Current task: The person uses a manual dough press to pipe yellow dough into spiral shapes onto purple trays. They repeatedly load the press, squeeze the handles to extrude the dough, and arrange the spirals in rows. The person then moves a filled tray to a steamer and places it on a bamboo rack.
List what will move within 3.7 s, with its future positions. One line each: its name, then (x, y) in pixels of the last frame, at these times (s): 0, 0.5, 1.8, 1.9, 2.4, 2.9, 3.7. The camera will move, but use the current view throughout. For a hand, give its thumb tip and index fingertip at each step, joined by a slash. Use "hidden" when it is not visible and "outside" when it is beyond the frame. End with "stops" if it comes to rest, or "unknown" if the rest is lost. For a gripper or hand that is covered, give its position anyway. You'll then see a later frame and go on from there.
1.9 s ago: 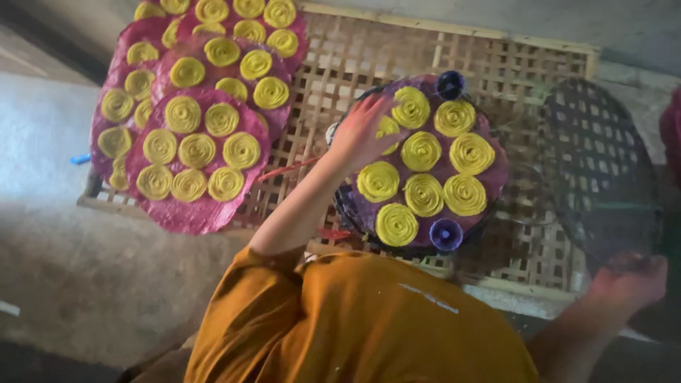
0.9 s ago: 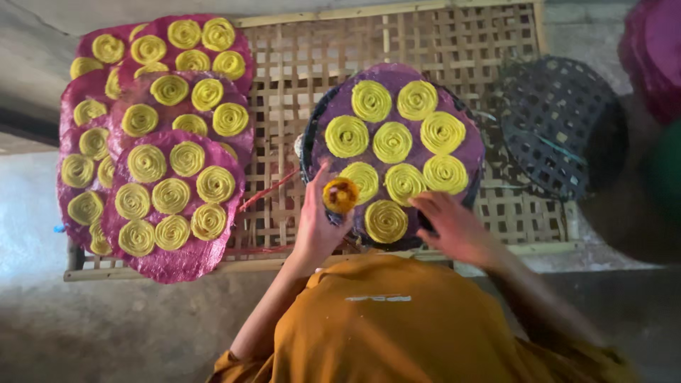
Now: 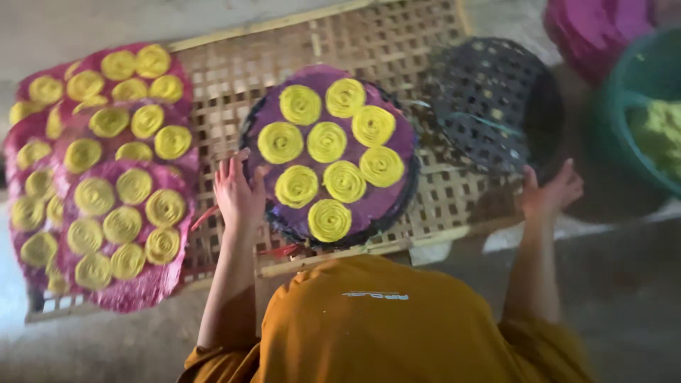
black woven round tray: (329, 162) (329, 162) (355, 168) (365, 165) (428, 115) (457, 129) (457, 129)
purple sheet of dough spirals: (328, 152) (343, 155) (105, 91) stops
small blue cup: hidden hidden hidden hidden (223, 118) (236, 142) hidden
small blue cup: hidden hidden hidden hidden (360, 147) (360, 176) (284, 231)
small blue cup: hidden hidden hidden hidden (169, 261) (169, 261) (259, 255)
left hand: (259, 169)/(246, 150) (284, 148)/(275, 141) (262, 162)/(262, 148) (279, 165)/(273, 149) (273, 135)/(268, 110) (253, 148)/(225, 127) (289, 256)/(251, 205)
right hand: (527, 169)/(572, 155) (432, 148)/(443, 146) (421, 171)/(447, 163) (433, 181)/(451, 177) (507, 145)/(503, 141) (362, 184)/(386, 151) (293, 243)/(284, 206)

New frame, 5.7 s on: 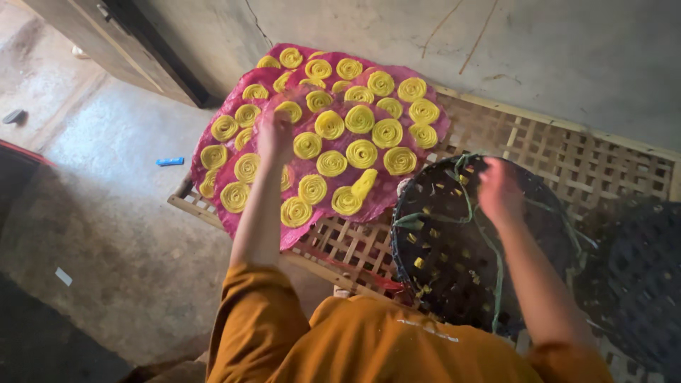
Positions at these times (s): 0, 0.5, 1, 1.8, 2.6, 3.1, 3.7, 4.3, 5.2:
black woven tray with green string: (484, 245) (521, 234) (533, 237) outside outside stops
black woven round tray: hidden hidden hidden (574, 282) (574, 282) (558, 286) (543, 338) stops
crimson sheet of dough spirals: hidden hidden hidden (574, 281) (574, 281) (560, 283) (540, 328) stops
small white cup: hidden hidden hidden (519, 207) (519, 207) (519, 207) (450, 241) (483, 283) hidden
small magenta cup: hidden hidden hidden (669, 279) (669, 279) (669, 279) (669, 279) outside outside
small brown cup: hidden hidden hidden (536, 333) (536, 333) (536, 333) (536, 333) outside hidden
yellow dough spiral: (364, 183) (364, 183) (445, 147) (433, 184) (467, 218) (427, 226) stops
left hand: (286, 118)/(289, 118) (399, 159)/(397, 153) (438, 163)/(433, 164) (557, 241)/(569, 225) (450, 209)/(447, 204) (442, 239)/(445, 215) (404, 254)/(404, 220) (420, 254)/(429, 220) (467, 316)/(475, 288)
right hand: (482, 166)/(486, 149) (608, 288)/(625, 295) (605, 302)/(620, 309) outside outside (618, 368)/(631, 375) (613, 374)/(660, 381) outside/(535, 373) outside

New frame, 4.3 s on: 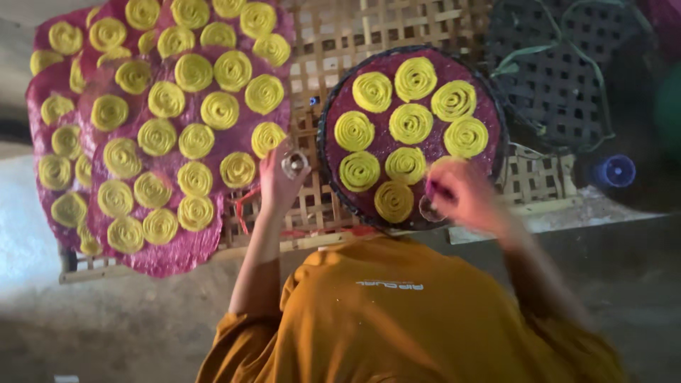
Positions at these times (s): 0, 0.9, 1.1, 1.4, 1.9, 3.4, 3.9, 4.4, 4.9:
black woven round tray: (413, 138) (413, 138) (413, 138) (413, 138) (413, 138) (413, 138) (356, 218) (553, 109) (482, 129)
crimson sheet of dough spirals: (412, 136) (412, 136) (412, 136) (412, 136) (394, 171) (200, 208) stops
small magenta cup: (438, 191) (598, 144) (576, 154) (583, 243) stops
small blue cup: hidden hidden hidden hidden hidden hidden hidden (417, 109) (402, 103)
left hand: (305, 169)/(284, 138) (374, 178)/(361, 153) (356, 183)/(347, 164) (354, 192)/(349, 171) (326, 192)/(320, 174) (244, 246)/(240, 234) (318, 208)/(307, 188) (339, 197)/(328, 165) (332, 205)/(316, 177)
right hand: (434, 196)/(435, 173) (562, 149)/(600, 127) (539, 147)/(585, 130) (404, 145)/(400, 138) (467, 175)/(471, 164) (412, 202)/(422, 190) (496, 210)/(505, 206) (616, 186)/(610, 182) (393, 110)/(419, 75)

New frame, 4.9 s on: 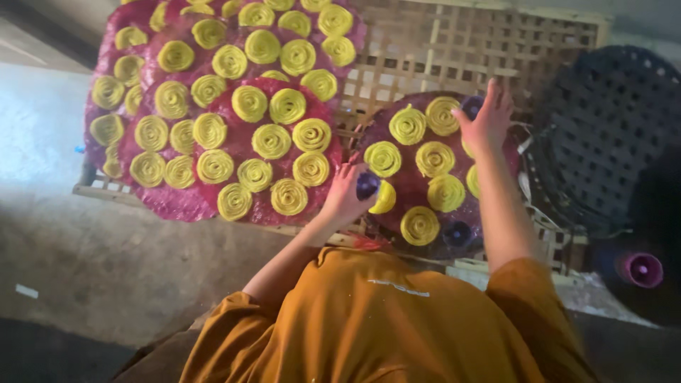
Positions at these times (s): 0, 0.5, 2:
dark purple sheet of dough spirals: (434, 170) (434, 170) (410, 193)
small blue cup: (472, 107) (468, 225) (634, 274)
left hand: (377, 196)/(367, 164) (376, 210)/(361, 169) (339, 202)/(342, 191)
right hand: (457, 113)/(494, 82) (454, 226)/(466, 201) (447, 217)/(455, 210)

